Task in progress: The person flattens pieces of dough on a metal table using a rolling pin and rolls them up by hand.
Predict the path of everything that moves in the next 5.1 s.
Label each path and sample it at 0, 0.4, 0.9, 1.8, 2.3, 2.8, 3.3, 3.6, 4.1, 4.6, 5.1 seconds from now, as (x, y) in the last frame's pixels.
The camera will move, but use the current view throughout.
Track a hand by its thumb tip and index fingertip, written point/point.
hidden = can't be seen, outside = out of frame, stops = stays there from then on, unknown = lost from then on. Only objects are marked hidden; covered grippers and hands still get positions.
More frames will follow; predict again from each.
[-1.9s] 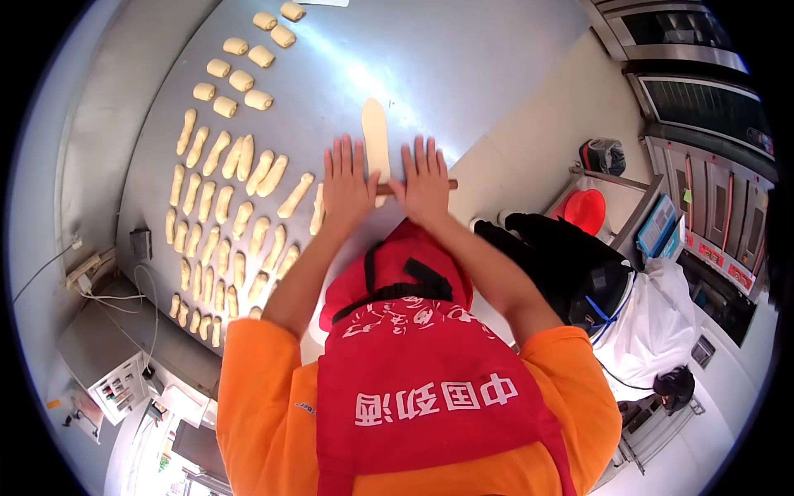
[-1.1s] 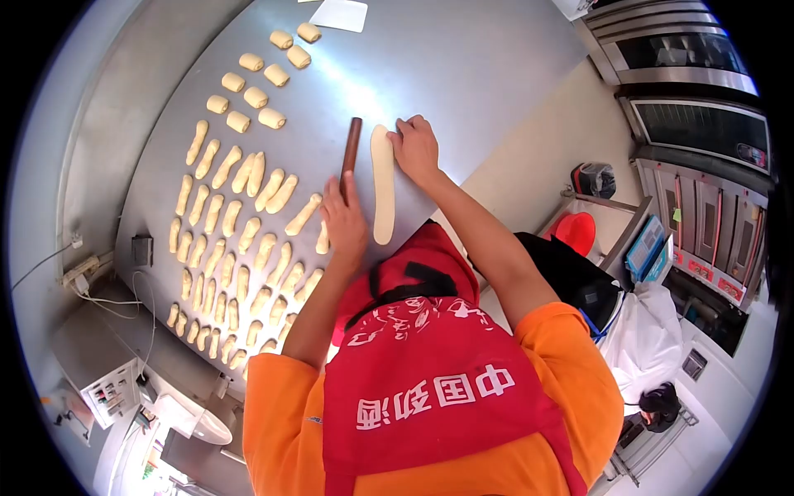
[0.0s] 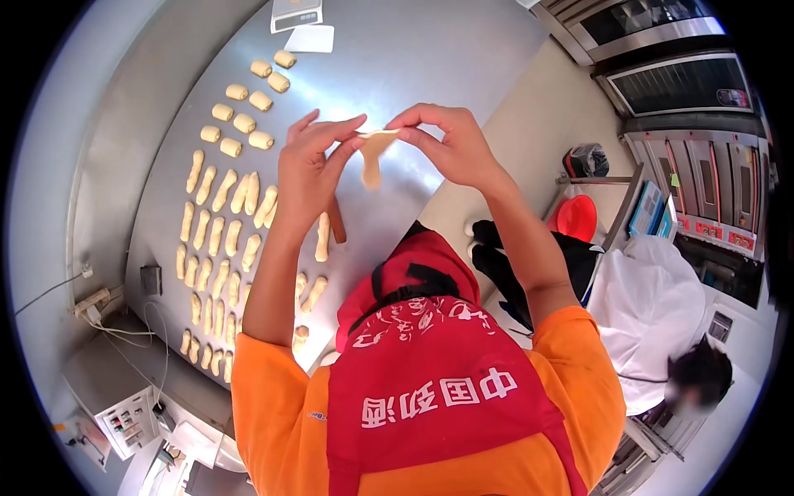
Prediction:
wooden rolling pin: (330, 188) (330, 188) (330, 188) (330, 188) (330, 188) (330, 188) (330, 188) (330, 188) (330, 188) (335, 192) (353, 190)
piece of pale dough: (373, 156) (376, 159) (378, 164) (381, 168) (385, 175) (386, 186) (386, 197) (382, 215) (297, 116) (281, 119) (281, 119)
left hand: (357, 141)/(361, 120) (376, 209)/(380, 196) (394, 223)/(387, 204) (364, 141)/(359, 123) (373, 165)/(372, 148) (376, 176)/(374, 173) (383, 201)/(380, 193) (370, 221)/(368, 211) (297, 254)/(294, 251) (190, 322)/(183, 322) (215, 322)/(206, 320)
right hand: (401, 134)/(391, 128) (406, 202)/(394, 189) (406, 224)/(397, 208) (378, 136)/(365, 124) (389, 156)/(379, 149) (391, 176)/(388, 170) (391, 194)/(384, 176) (388, 217)/(378, 193) (287, 125)/(293, 110) (333, 187)/(310, 181) (356, 188)/(342, 183)

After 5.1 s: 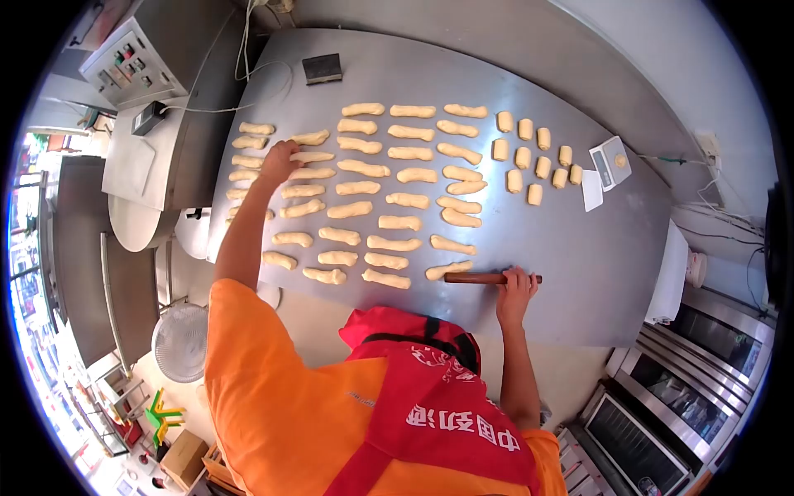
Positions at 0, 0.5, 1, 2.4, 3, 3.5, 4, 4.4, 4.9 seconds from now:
wooden rolling pin: (493, 278) (525, 295) (515, 320) (537, 281) (548, 269) (513, 290) (474, 303) (489, 249) (486, 251)
piece of pale dough: (311, 156) (389, 153) (572, 280) (536, 292) (537, 285) (535, 288) (529, 292) (514, 285) (512, 292)
left hand: (300, 164)/(297, 153) (384, 160)/(377, 143) (568, 291)/(559, 276) (557, 272)/(573, 246) (556, 262)/(557, 252) (550, 271)/(559, 254) (471, 312)/(475, 298) (528, 282)/(540, 271) (537, 273)/(539, 271)
right hand: (502, 284)/(505, 274) (517, 310)/(525, 310) (508, 333)/(513, 338) (562, 285)/(581, 287) (552, 289)/(563, 288) (549, 292)/(563, 293) (499, 319)/(520, 309) (554, 277)/(560, 272) (548, 286)/(551, 283)

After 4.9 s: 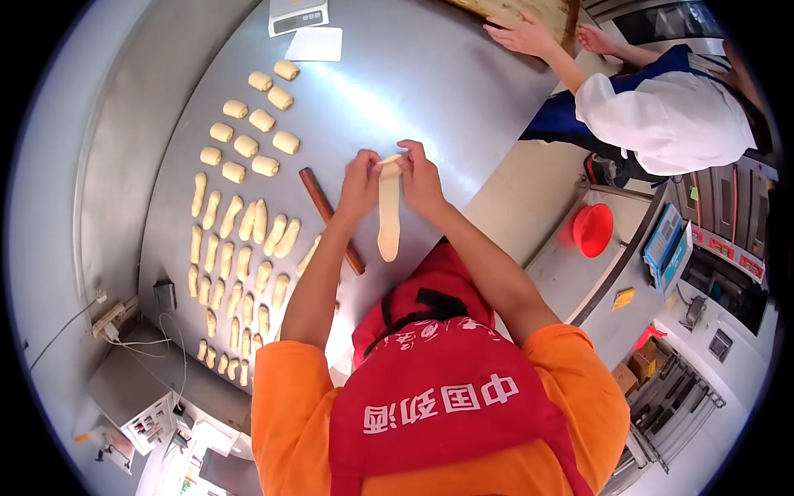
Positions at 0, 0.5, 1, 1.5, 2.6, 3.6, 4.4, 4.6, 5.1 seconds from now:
piece of pale dough: (390, 207) (402, 262) (392, 189) (383, 184) (385, 190) (386, 202) (392, 221) (393, 226) (393, 239)
left hand: (378, 167)/(377, 164) (384, 258)/(383, 250) (364, 215)/(357, 177) (396, 265)/(389, 245) (368, 158)/(364, 138) (372, 187)/(364, 172) (381, 210)/(382, 202) (383, 228)/(378, 221) (383, 241)/(378, 233)
right hand: (400, 161)/(399, 153) (409, 242)/(407, 241) (414, 192)/(409, 174) (416, 256)/(407, 240) (388, 154)/(376, 136) (398, 183)/(392, 170) (399, 209)/(396, 204) (405, 230)/(404, 227) (407, 244)/(408, 240)

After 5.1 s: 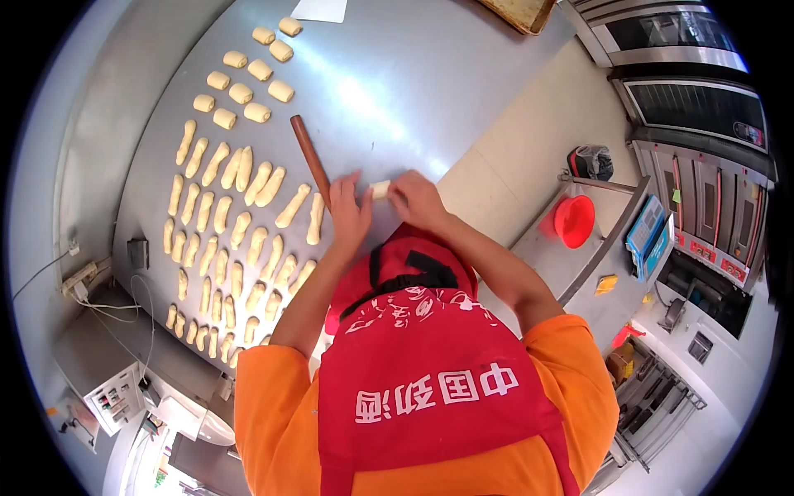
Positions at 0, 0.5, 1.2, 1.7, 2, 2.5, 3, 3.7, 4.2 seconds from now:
wooden rolling pin: (316, 167) (316, 167) (316, 167) (316, 167) (316, 167) (316, 167) (317, 173) (382, 172) (395, 190)
piece of pale dough: (380, 190) (380, 205) (297, 70) stops
left hand: (369, 190)/(364, 181) (355, 211)/(350, 201) (307, 218)/(306, 214) (300, 225)/(300, 219) (297, 232)/(297, 226) (293, 289)/(290, 284) (311, 331)/(307, 327) (209, 303)/(195, 299) (207, 291)/(204, 286)
right hand: (393, 194)/(395, 190) (384, 213)/(386, 187) (290, 79)/(295, 55) (365, 147)/(368, 140) (381, 139)/(386, 140) (292, 211)/(290, 212) (288, 203)/(286, 195) (378, 205)/(370, 196) (388, 228)/(380, 213)

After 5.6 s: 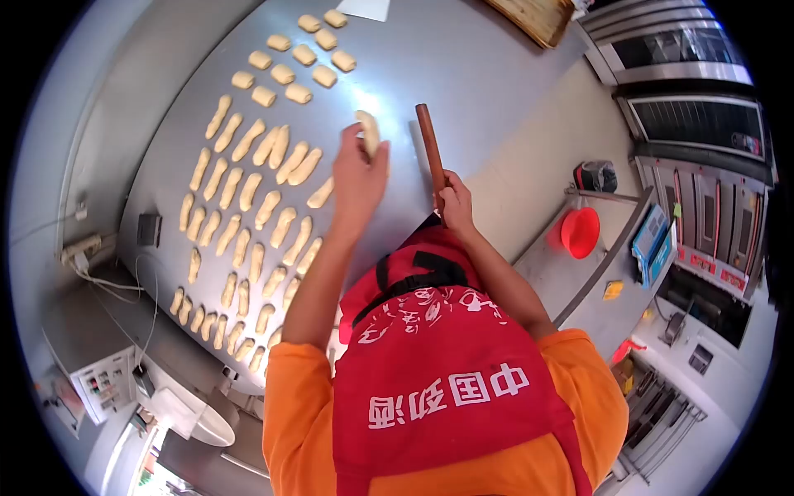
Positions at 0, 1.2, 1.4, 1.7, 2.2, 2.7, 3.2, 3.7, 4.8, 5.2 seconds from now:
wooden rolling pin: (433, 159) (413, 172) (417, 139) (420, 105) (421, 164) (416, 205) (368, 159) (355, 160) stops
piece of pale dough: (368, 134) (409, 156) (412, 149) (414, 136) (410, 142) (407, 153) (408, 158) (409, 160) (431, 83) (411, 137)
left hand: (387, 148)/(367, 129) (397, 170)/(389, 145) (415, 111)/(401, 82) (419, 58)/(408, 42) (405, 169)/(396, 156) (411, 199)/(392, 168) (380, 185)/(368, 163) (406, 119)/(408, 109) (418, 115)/(424, 94) (418, 202)/(411, 175)
right hand: (443, 189)/(434, 173) (428, 171)/(435, 149) (436, 119)/(449, 99) (442, 84)/(452, 71) (437, 181)/(443, 167) (420, 208)/(433, 179) (435, 130)/(446, 116) (425, 120)/(427, 115) (462, 107)/(456, 98) (435, 203)/(429, 180)

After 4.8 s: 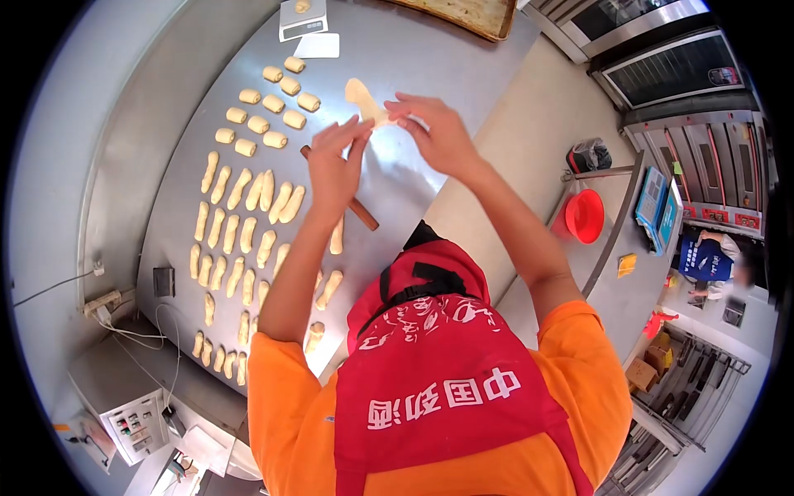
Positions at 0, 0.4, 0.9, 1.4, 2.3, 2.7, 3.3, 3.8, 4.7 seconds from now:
piece of pale dough: (368, 105) (380, 159) (380, 158) (378, 150) (383, 159) (386, 167) (388, 179) (391, 188) (399, 225)
left hand: (366, 136)/(367, 117) (399, 218)/(387, 194) (370, 169)/(369, 161) (355, 114)/(357, 110) (373, 154)/(365, 137) (383, 179)/(377, 162) (384, 183)/(374, 168) (395, 203)/(389, 188) (350, 226)/(349, 219)
right hand: (402, 119)/(395, 113) (417, 215)/(406, 195) (410, 161)/(406, 151) (369, 109)/(367, 105) (394, 145)/(384, 134) (399, 171)/(389, 162) (399, 178)/(392, 167) (401, 197)/(396, 190) (398, 227)/(389, 200)

